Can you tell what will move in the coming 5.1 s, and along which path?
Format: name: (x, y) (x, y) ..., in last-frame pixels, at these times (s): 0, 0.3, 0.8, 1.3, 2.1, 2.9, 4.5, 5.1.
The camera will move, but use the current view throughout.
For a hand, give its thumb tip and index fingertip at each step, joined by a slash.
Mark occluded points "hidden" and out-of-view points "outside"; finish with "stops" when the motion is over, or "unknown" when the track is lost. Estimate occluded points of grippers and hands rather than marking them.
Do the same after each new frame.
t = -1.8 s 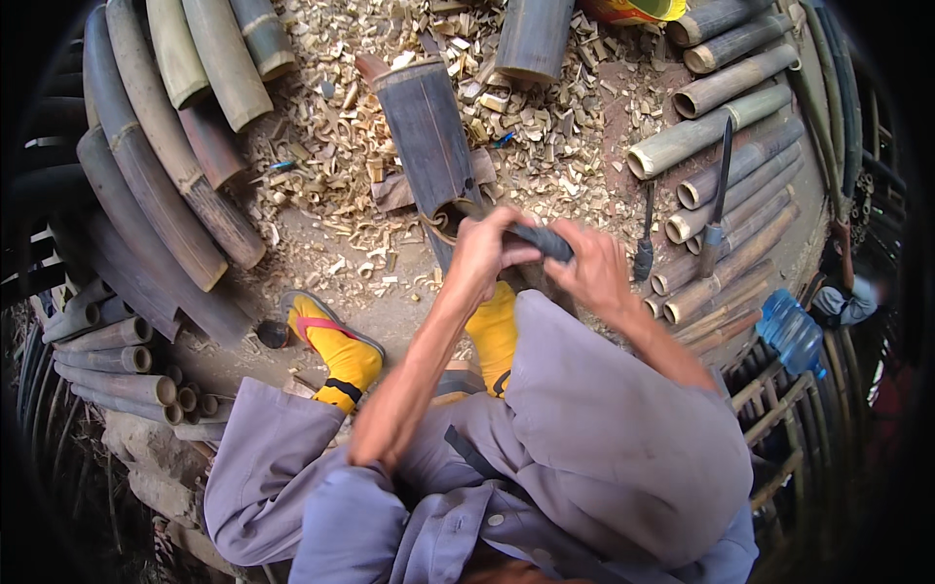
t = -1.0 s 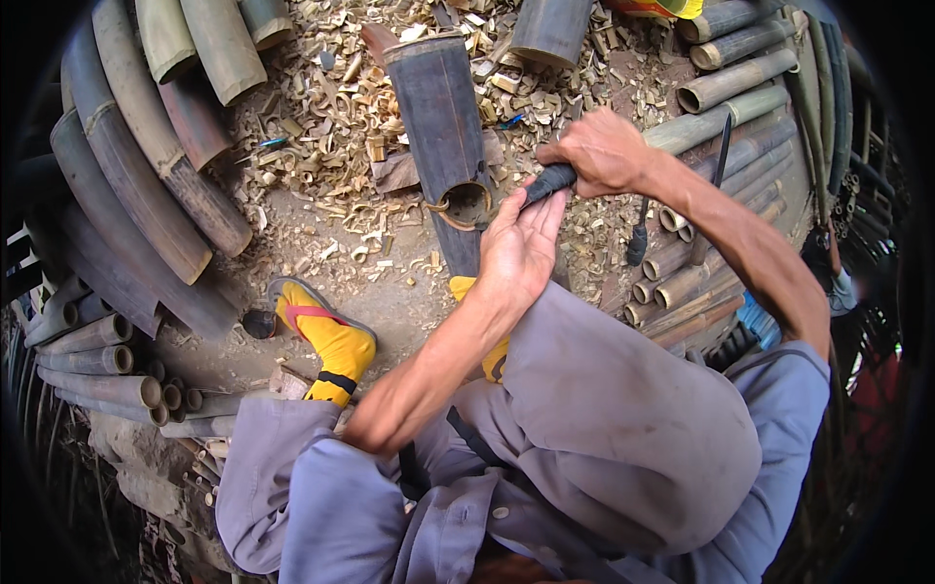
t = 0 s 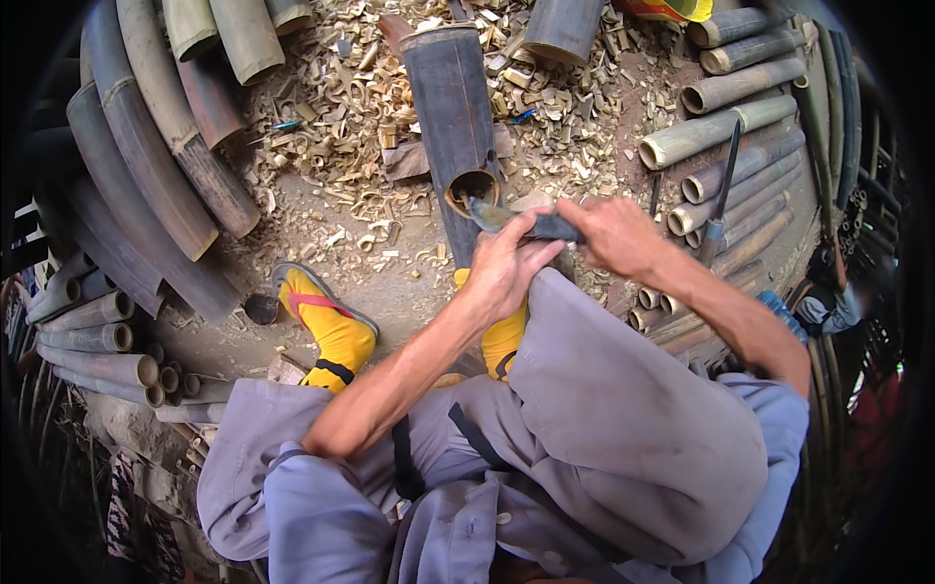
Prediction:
curved carving knife with black wrapped handle: (532, 225) (544, 210) (483, 255) (539, 175) (520, 164) (468, 256) (369, 250) (363, 235)
left hand: (527, 209)/(547, 207) (534, 198)/(553, 191) (487, 227)/(486, 250) (512, 170)/(530, 158) (478, 180)/(510, 164) (465, 312)/(452, 294) (347, 267)/(349, 241) (341, 253)/(342, 231)
right hand: (585, 234)/(571, 214) (588, 195)/(576, 182) (486, 289)/(498, 271) (556, 162)/(552, 149) (527, 163)/(525, 148) (461, 290)/(452, 280) (391, 256)/(374, 231) (395, 255)/(373, 224)

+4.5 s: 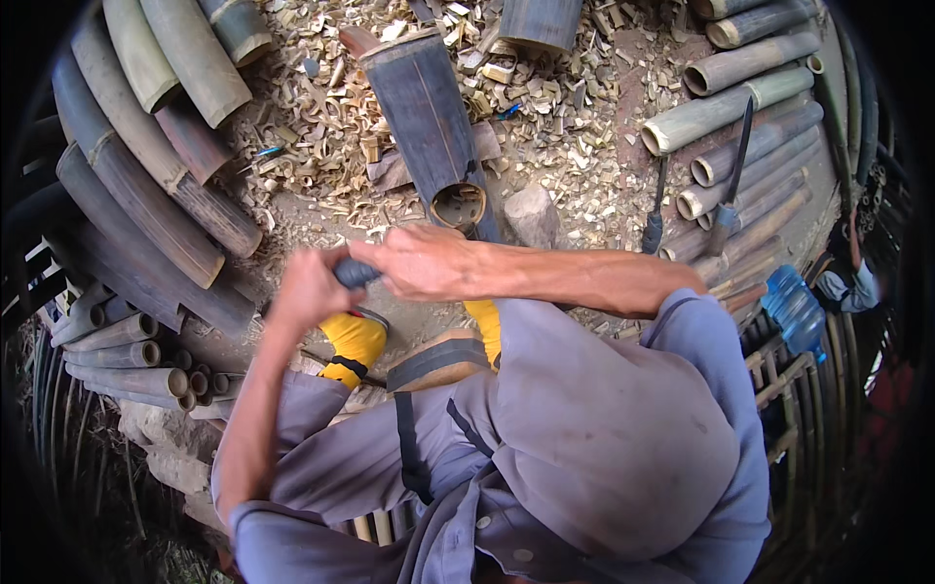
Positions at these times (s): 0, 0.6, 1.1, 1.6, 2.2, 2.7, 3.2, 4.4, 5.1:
curved carving knife with black wrapped handle: (365, 269) (356, 257) (364, 267) (453, 311) (381, 183) (444, 234) (677, 25) (482, 265) (510, 168)
left hand: (347, 285)/(346, 259) (338, 276)/(337, 254) (347, 291)/(343, 263) (462, 321)/(446, 311) (328, 192)/(332, 170) (485, 300)/(450, 251) (545, 269)/(544, 214) (476, 229)/(490, 247) (462, 183)/(491, 158)
right hand: (385, 274)/(366, 252) (388, 274)/(363, 248) (392, 279)/(371, 255) (456, 305)/(458, 299) (397, 204)/(384, 172) (502, 272)/(530, 166) (663, 58)/(663, 19) (490, 300)/(478, 243) (513, 167)/(498, 151)

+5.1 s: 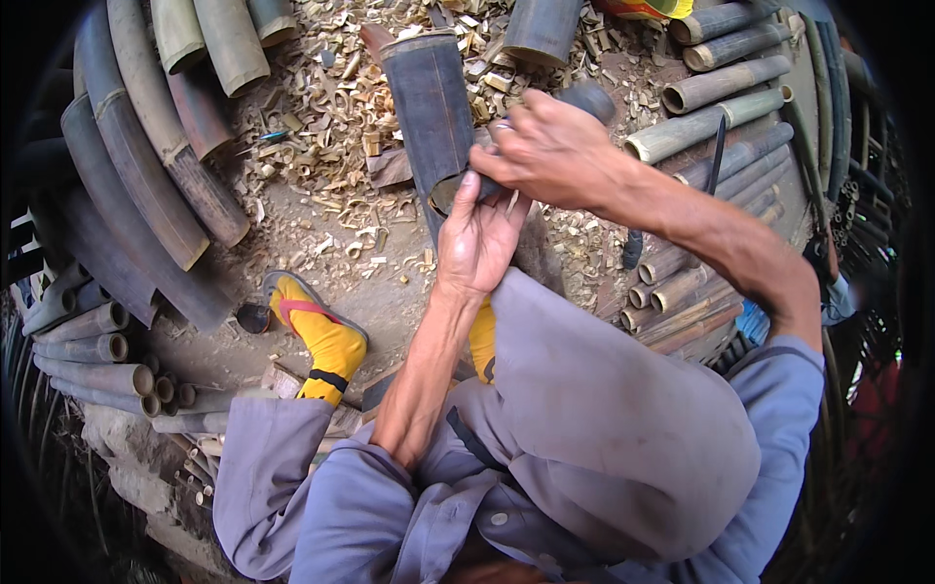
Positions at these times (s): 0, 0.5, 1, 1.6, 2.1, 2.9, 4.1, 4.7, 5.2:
curved carving knife with black wrapped handle: (511, 165) (512, 182) (356, 196) (463, 299) (362, 217) (357, 215) (517, 224) (514, 204) (516, 197)
left hand: (466, 174)/(494, 154) (539, 269)/(524, 231) (315, 206)/(318, 178) (474, 320)/(458, 319) (318, 229)/(324, 209) (322, 243)/(325, 209) (518, 209)/(507, 220) (490, 185)/(508, 193) (476, 191)/(501, 179)
right hand: (514, 165)/(501, 149) (519, 235)/(519, 200) (367, 232)/(357, 184) (466, 298)/(464, 296) (381, 214)/(365, 197) (379, 222)/(352, 200) (527, 248)/(533, 214) (542, 214)/(543, 192) (547, 188)/(546, 181)

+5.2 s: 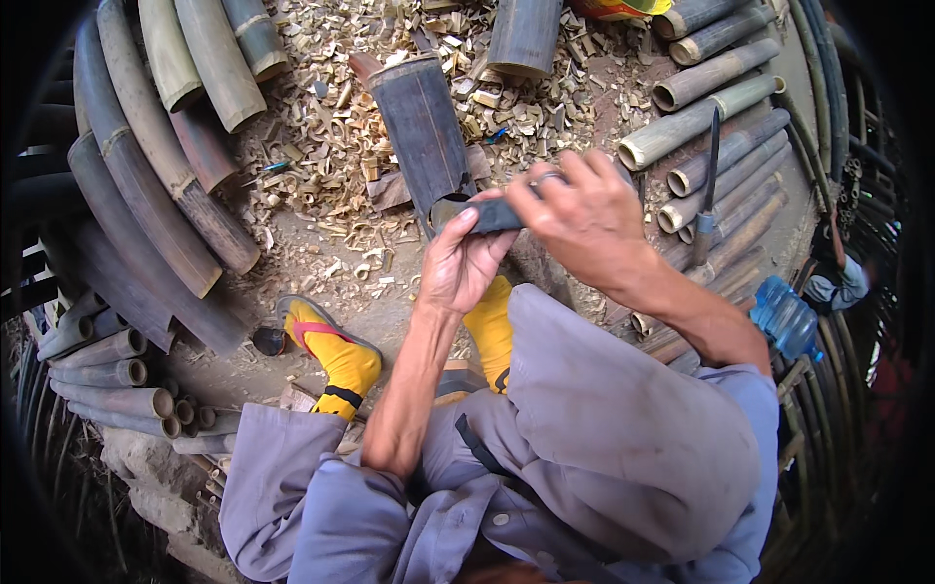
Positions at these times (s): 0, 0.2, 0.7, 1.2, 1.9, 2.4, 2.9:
curved carving knife with black wrapped handle: (504, 212) (496, 200) (523, 241) (518, 229) (581, 192) (598, 127) (602, 138)
left hand: (468, 209)/(492, 195) (466, 205)/(480, 178) (504, 227)/(522, 237) (496, 218)/(524, 222) (354, 224)/(353, 216) (227, 230)/(196, 232) (213, 254)/(194, 282)
right hand: (535, 199)/(533, 193) (513, 173)/(513, 163) (541, 258)/(538, 243) (563, 235)/(542, 215) (560, 218)/(575, 185) (576, 145)/(610, 124) (541, 149)/(545, 121)

